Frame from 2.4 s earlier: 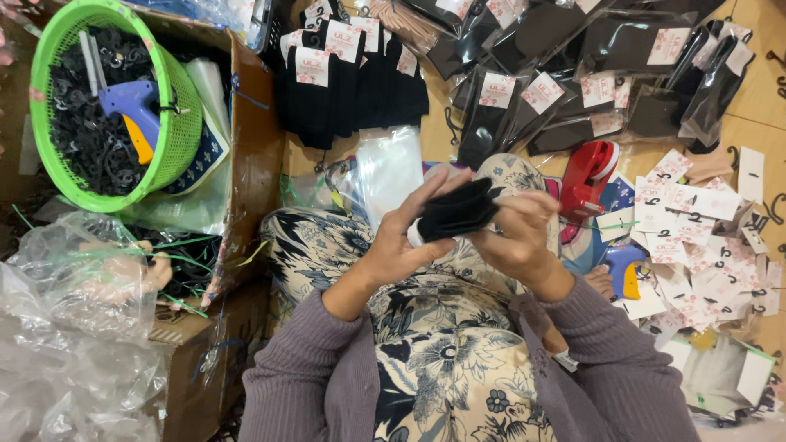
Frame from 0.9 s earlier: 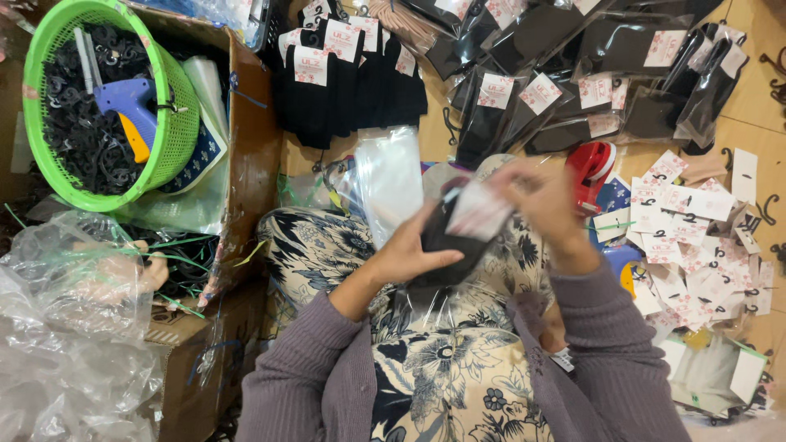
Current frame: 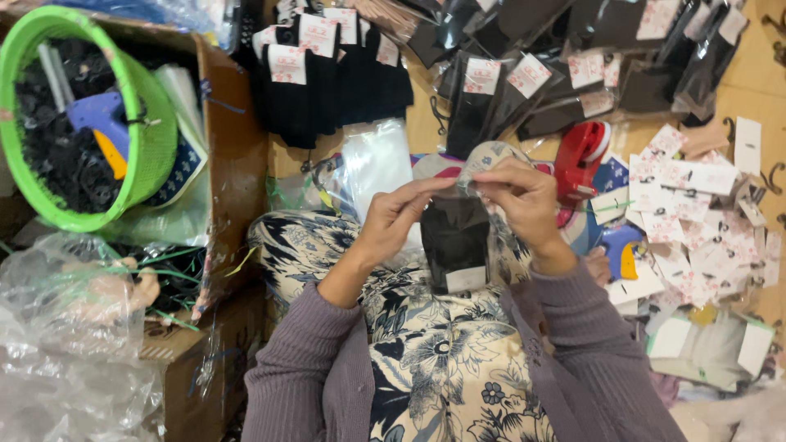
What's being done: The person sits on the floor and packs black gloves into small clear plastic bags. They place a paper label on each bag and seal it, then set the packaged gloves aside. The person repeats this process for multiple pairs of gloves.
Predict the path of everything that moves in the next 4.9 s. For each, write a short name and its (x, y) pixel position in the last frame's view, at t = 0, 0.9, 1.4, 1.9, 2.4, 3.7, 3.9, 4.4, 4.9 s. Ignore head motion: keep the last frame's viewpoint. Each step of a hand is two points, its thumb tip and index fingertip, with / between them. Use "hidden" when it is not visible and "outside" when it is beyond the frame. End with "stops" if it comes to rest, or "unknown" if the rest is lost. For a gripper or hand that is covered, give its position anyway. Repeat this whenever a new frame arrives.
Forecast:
black gloves in clear bag: (456, 239) (449, 230) (458, 187) hidden hidden hidden hidden hidden hidden
pile of labelled black gloves: (329, 76) (329, 76) (329, 76) (336, 78) (327, 77) (492, 95) stops
labelled pair of black gloves: hidden hidden hidden hidden hidden (316, 62) (325, 67) (458, 142) (537, 92)
left hand: (432, 193)/(448, 188) (417, 195)/(434, 182) (404, 219)/(412, 179) (281, 104)/(261, 106) (292, 90)/(278, 89) (323, 90)/(305, 92) (325, 86)/(318, 91) (428, 184)/(414, 163) (376, 200)/(347, 181)
right hand: (475, 187)/(475, 178) (553, 195)/(553, 199) (462, 175)/(475, 155) (420, 76)/(427, 73) (334, 69)/(359, 65) (482, 94)/(530, 47) (487, 95)/(536, 48) (461, 122)/(473, 108) (491, 97)/(516, 80)

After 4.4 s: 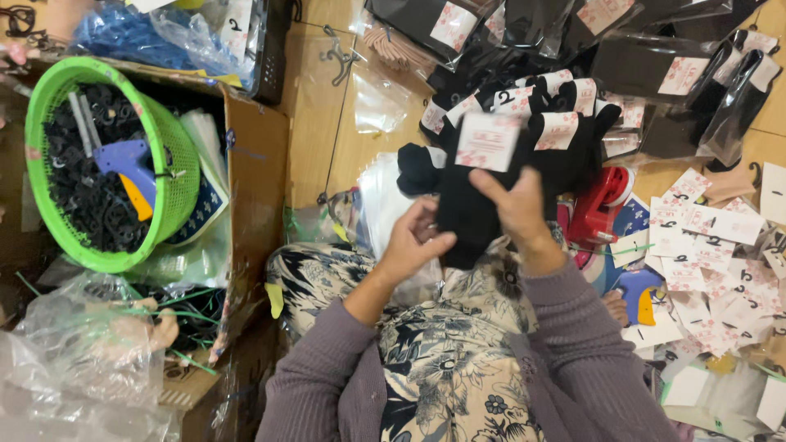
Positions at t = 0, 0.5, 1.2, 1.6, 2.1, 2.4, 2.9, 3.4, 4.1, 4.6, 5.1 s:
labelled pair of black gloves: (420, 168) (420, 168) (462, 199) (496, 252) (457, 297) (452, 289) (479, 303) (465, 261) (483, 288) (444, 258) (435, 306)
labelled pair of black gloves: (479, 190) (562, 146) stops
small clear plastic bag: hidden (396, 221) (394, 224) (338, 193) (359, 238) (394, 237) (451, 215) (418, 231) (458, 281) (441, 271) (436, 312)
left hand: (447, 230)/(433, 206) (390, 230)/(362, 210) (398, 249)/(401, 248) (343, 220)/(346, 219) (398, 249)/(391, 249) (426, 247)/(416, 220) (480, 295)/(478, 266) (436, 296)/(460, 248) (479, 317)/(464, 285) (464, 330)/(467, 306) (422, 245)/(423, 236)
right hand: (483, 170)/(495, 155) (514, 144)/(540, 131) (463, 181)/(476, 169) (495, 258)/(504, 225) (460, 276)/(470, 253) (458, 267)/(470, 257) (480, 269)/(489, 243) (510, 288)/(475, 264) (479, 276)/(482, 276) (452, 267)/(457, 261) (432, 367)/(434, 355)

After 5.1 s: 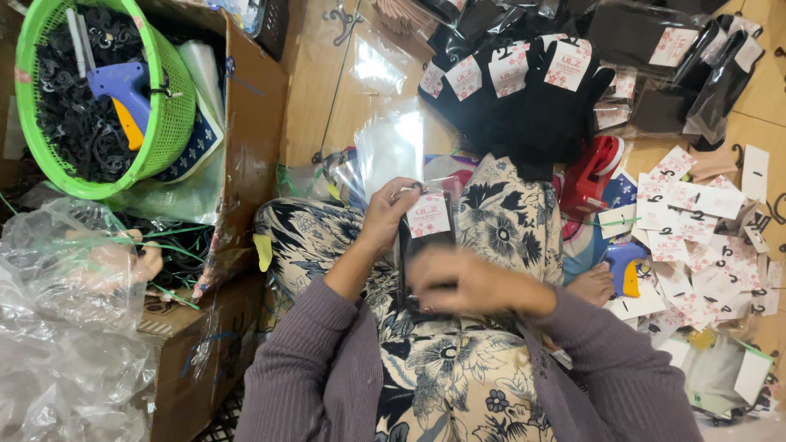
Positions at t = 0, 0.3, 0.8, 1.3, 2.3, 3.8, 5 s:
labelled pair of black gloves: (429, 246) (433, 254) (440, 264) (440, 214) (489, 248) hidden hidden
labelled pair of black gloves: (559, 96) (559, 96) (559, 96) (559, 96) (559, 96) (559, 96) (513, 217)
small clear plastic bag: (429, 255) (432, 269) (438, 275) (441, 226) (488, 242) hidden hidden
left hand: (418, 194)/(419, 187) (431, 199)/(422, 186) (451, 215)/(444, 204) (444, 230)/(443, 235) (463, 188)/(476, 191) (387, 182)/(358, 169) (402, 177)/(405, 170)
right hand: (423, 299)/(426, 286) (441, 223)/(442, 197) (456, 196)/(455, 195) (478, 243)/(453, 224) (584, 181)/(583, 174) (582, 78)/(632, 50) (517, 206)/(520, 182)

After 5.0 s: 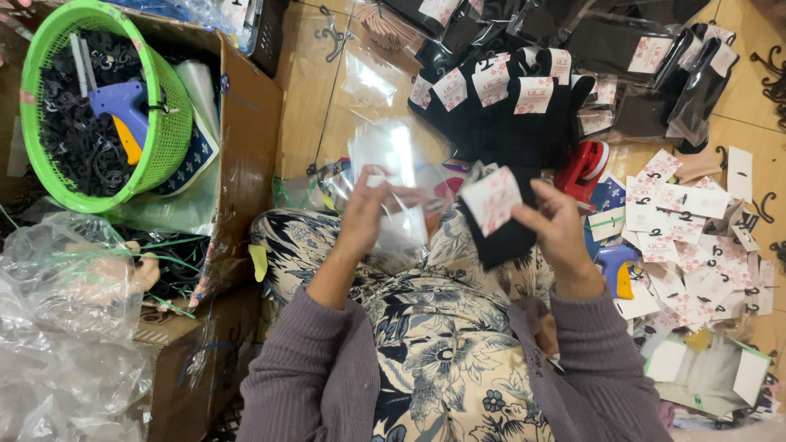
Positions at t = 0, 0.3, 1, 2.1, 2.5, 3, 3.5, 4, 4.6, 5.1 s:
labelled pair of black gloves: (499, 217) (459, 228) (459, 227) (421, 242) (424, 205) (417, 252) (426, 248) (435, 257) (456, 231) (450, 258)
small clear plastic bag: (399, 184) (389, 198) (410, 168) (423, 237) (425, 216) (419, 264) (426, 260) (432, 267) (452, 237) (451, 250)
left hand: (390, 182)/(393, 175) (396, 181)/(388, 185) (429, 227)/(421, 194) (443, 271)/(445, 220) (433, 287)/(459, 289) (409, 203)/(406, 195) (427, 211)/(424, 190) (440, 221)/(434, 204) (446, 248)/(440, 224) (427, 234)/(433, 179)
right hand: (504, 207)/(506, 185) (460, 222)/(471, 210) (461, 205)/(459, 198) (438, 246)/(451, 257) (438, 220)/(440, 224) (425, 268)/(418, 260) (529, 205)/(531, 172) (437, 201)/(439, 191) (506, 184)/(510, 170) (476, 219)/(470, 203)

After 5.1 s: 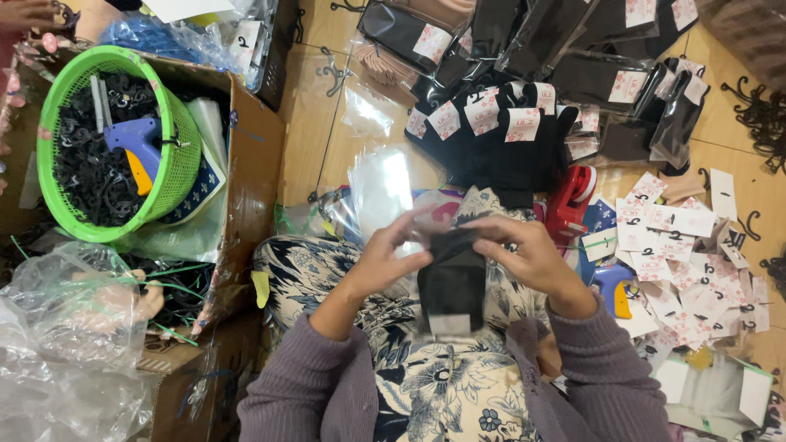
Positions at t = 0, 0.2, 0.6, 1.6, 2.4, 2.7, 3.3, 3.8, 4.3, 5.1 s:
labelled pair of black gloves: (451, 280) (451, 265) (454, 272) (450, 271) (574, 75) hidden hidden hidden hidden hidden
labelled pair of black gloves: (519, 152) (519, 152) (519, 152) (519, 152) (519, 152) (519, 152) (519, 152) (482, 195) (436, 230) (424, 251)
small clear plastic bag: (451, 273) (451, 261) (453, 267) (449, 263) (574, 79) hidden hidden hidden hidden hidden
small clear plastic bag: hidden hidden hidden hidden (389, 212) (389, 212) (385, 214) (349, 195) (378, 165) (388, 216)
left hand: (428, 257)/(432, 205) (426, 226)/(444, 213) (421, 215)/(434, 212) (424, 231)/(441, 228) (380, 208)/(376, 206) (367, 216)/(356, 210) (375, 210)/(377, 215) (354, 180)/(354, 187) (394, 191)/(387, 166) (387, 248)/(376, 227)
right hand: (474, 242)/(468, 227) (475, 227)/(473, 230) (466, 209)/(464, 199) (547, 216)/(540, 219) (563, 103)/(630, 64) (519, 104)/(525, 82) (549, 135)/(571, 124) (482, 190)/(501, 178) (438, 219)/(448, 219) (423, 227)/(428, 233)

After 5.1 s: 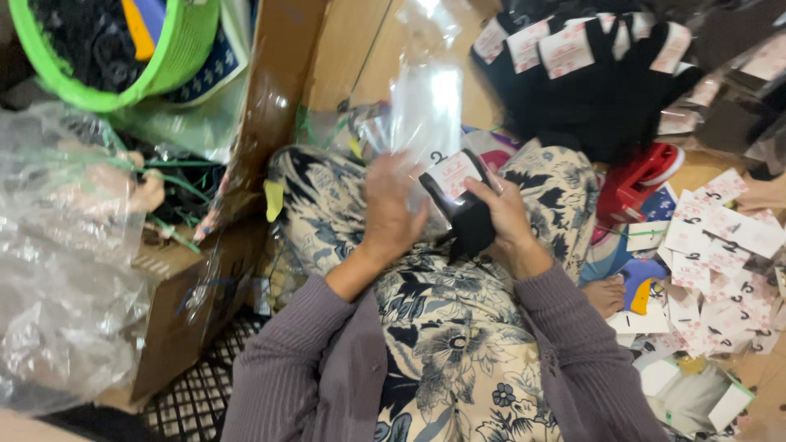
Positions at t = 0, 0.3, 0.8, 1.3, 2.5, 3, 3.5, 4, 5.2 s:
labelled pair of black gloves: (462, 203) (450, 230) (466, 198) (514, 174) (462, 219) (473, 170) (509, 238) (495, 223) (715, 39)
small clear plastic bag: (432, 153) (440, 210) (472, 214) (509, 196) (455, 234) (469, 189) (506, 231) (491, 218) (707, 46)
left hand: (425, 191)/(420, 166) (428, 209)/(462, 184) (480, 234)/(483, 177) (511, 264)/(538, 249) (475, 203)/(473, 174) (462, 181)/(465, 197) (497, 171)/(523, 161) (467, 162)/(482, 167) (440, 134)/(431, 107)
right hand: (468, 174)/(470, 182) (457, 186)/(447, 191) (483, 211)/(488, 224) (516, 211)/(521, 202) (484, 167)/(491, 157) (489, 211)/(476, 195) (540, 180)/(541, 168) (630, 192)/(644, 194) (668, 80)/(732, 77)

